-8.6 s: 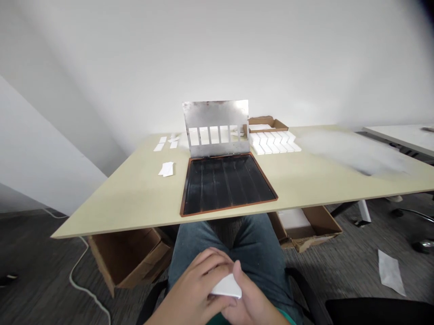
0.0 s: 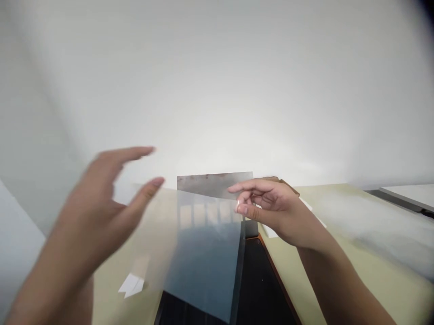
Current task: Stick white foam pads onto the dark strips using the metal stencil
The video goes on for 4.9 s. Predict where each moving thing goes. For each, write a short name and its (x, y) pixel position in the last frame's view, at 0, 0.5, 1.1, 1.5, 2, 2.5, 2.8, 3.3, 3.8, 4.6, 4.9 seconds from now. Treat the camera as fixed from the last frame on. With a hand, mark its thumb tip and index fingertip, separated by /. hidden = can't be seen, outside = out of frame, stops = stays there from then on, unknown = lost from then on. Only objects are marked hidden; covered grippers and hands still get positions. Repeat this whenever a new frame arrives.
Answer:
translucent plastic sheet: (193, 248) (231, 252) (223, 276) (207, 277) (203, 285) (205, 279) (202, 282) (208, 287) (218, 289) (222, 284) (224, 285)
left hand: (175, 192)/(171, 163) (221, 228)/(216, 217) (218, 225)/(217, 231) (212, 233)/(217, 238) (209, 235)/(215, 242) (206, 240)/(215, 246) (207, 238)/(216, 243) (212, 243)/(228, 241) (207, 240)/(218, 245) (204, 241)/(235, 242) (199, 249)/(224, 252)
right hand: (239, 209)/(230, 193) (239, 207)/(234, 192) (231, 220)/(223, 205) (229, 243)/(232, 240) (231, 250)/(232, 246) (223, 250)/(227, 247) (224, 245)/(229, 245) (227, 254)/(230, 247) (225, 253)/(228, 249) (228, 242)/(233, 244) (227, 240)/(234, 245)

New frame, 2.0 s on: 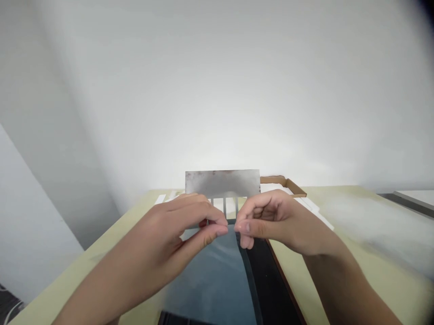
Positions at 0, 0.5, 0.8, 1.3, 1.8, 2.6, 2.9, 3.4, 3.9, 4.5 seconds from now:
translucent plastic sheet: (212, 273) (213, 267) (211, 270) (217, 274) (226, 278) (231, 272) (233, 274) (230, 273) (227, 276) (224, 284)
left hand: (218, 228)/(223, 235) (215, 231)/(223, 238) (215, 230)/(224, 235) (221, 235)/(237, 234) (216, 231)/(226, 237) (213, 232)/(244, 234) (209, 240)/(233, 243) (211, 230)/(236, 234) (213, 232)/(239, 235) (213, 241)/(239, 259)
right hand: (239, 242)/(240, 238) (231, 241)/(235, 239) (232, 238)/(236, 238) (235, 246)/(238, 240) (233, 244)/(235, 241) (237, 234)/(241, 237) (237, 232)/(242, 238) (235, 242)/(241, 241) (238, 243)/(242, 243) (237, 262)/(244, 252)

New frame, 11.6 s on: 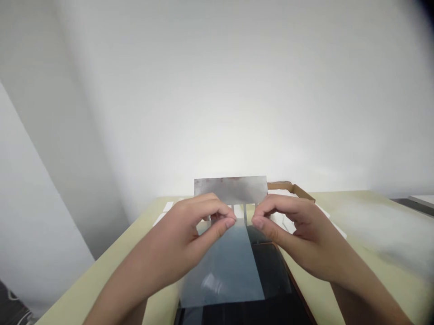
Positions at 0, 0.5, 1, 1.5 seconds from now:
translucent plastic sheet: (227, 262) (232, 266) (253, 251) (258, 272)
left hand: (230, 221)/(231, 231) (236, 224)/(239, 234) (239, 219)/(256, 224) (237, 229)/(271, 231)

